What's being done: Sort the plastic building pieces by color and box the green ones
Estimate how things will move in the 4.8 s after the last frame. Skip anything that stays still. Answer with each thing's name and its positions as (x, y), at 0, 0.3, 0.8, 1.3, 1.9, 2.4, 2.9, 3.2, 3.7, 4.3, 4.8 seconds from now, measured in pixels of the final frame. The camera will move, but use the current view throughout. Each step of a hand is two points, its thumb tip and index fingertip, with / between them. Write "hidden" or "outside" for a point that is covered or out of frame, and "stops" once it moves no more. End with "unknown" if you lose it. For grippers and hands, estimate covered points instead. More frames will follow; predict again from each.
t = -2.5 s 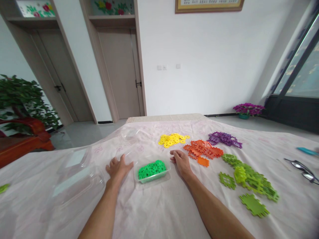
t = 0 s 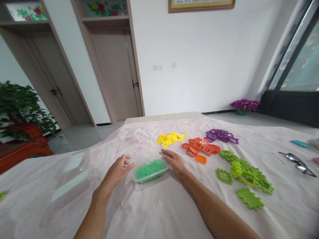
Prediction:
clear plastic box of green pieces: (151, 171) (151, 171) (152, 171) (152, 171) (152, 170) (151, 170) (150, 168) (147, 162) (141, 157) (134, 160) (134, 160)
translucent plastic lid: (150, 165) (150, 165) (151, 167) (151, 167) (151, 167) (150, 167) (149, 164) (146, 159) (140, 155) (134, 157) (134, 157)
left hand: (134, 164)/(131, 160) (139, 174)/(132, 182) (138, 172)/(132, 179) (137, 174)/(132, 180) (137, 175)/(132, 180) (139, 171)/(137, 172) (139, 163)/(138, 155) (136, 159)/(136, 153) (134, 156)/(131, 154) (121, 153)/(114, 148) (126, 145)/(126, 142)
right hand: (163, 156)/(161, 151) (164, 156)/(159, 152) (161, 152)/(163, 157) (162, 153)/(165, 156) (162, 151)/(162, 159) (159, 156)/(161, 163) (163, 153)/(160, 161) (159, 160)/(158, 161) (151, 156)/(153, 152) (157, 160)/(156, 155) (158, 160)/(155, 158)

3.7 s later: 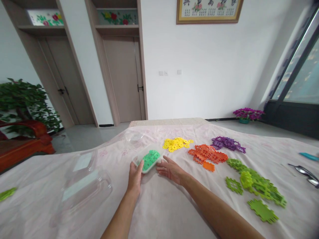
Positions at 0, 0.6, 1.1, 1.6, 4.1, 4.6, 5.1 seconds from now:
clear plastic box of green pieces: (150, 161) (136, 151) stops
translucent plastic lid: (149, 159) (136, 148) stops
empty clear plastic box: (136, 137) (136, 137) (138, 140) (138, 140) (160, 183) (151, 185) (150, 182)
glossy clear plastic lid: hidden hidden hidden hidden hidden (167, 191) (167, 199)
left hand: (144, 159)/(140, 157) (131, 156)/(123, 151) (134, 148)/(133, 145) (130, 144)/(131, 144) (153, 164)/(151, 159) (144, 167)/(143, 161) (139, 165)/(135, 158)
right hand: (161, 161)/(161, 156) (166, 165)/(163, 160) (166, 165)/(163, 163) (167, 166)/(163, 163) unknown

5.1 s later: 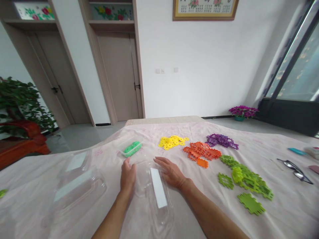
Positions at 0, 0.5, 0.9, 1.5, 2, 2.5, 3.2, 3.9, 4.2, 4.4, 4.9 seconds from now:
glossy clear plastic lid: (160, 196) (157, 197) (160, 173) (189, 130) (184, 132) (174, 138) (167, 149) (168, 139) (167, 142) (167, 137) (166, 139)
pile of yellow building pieces: (172, 141) (172, 141) (172, 141) (172, 141) (172, 141) (171, 143) (164, 151) (166, 154) (165, 154) stops
left hand: (134, 163)/(130, 157) (146, 170)/(154, 169) (146, 165)/(148, 163) (137, 164)/(131, 155) (136, 165)/(133, 156) (136, 165)/(133, 156) (136, 163)/(133, 156) stops
right hand: (163, 173)/(154, 160) (161, 174)/(155, 160) (161, 170)/(156, 160) (190, 132)/(190, 131) (188, 134)/(185, 132) (177, 137)/(174, 137) (171, 146)/(168, 147) (170, 138)/(168, 137) (169, 142)/(167, 142) (169, 137)/(167, 137) (168, 140)/(166, 140)

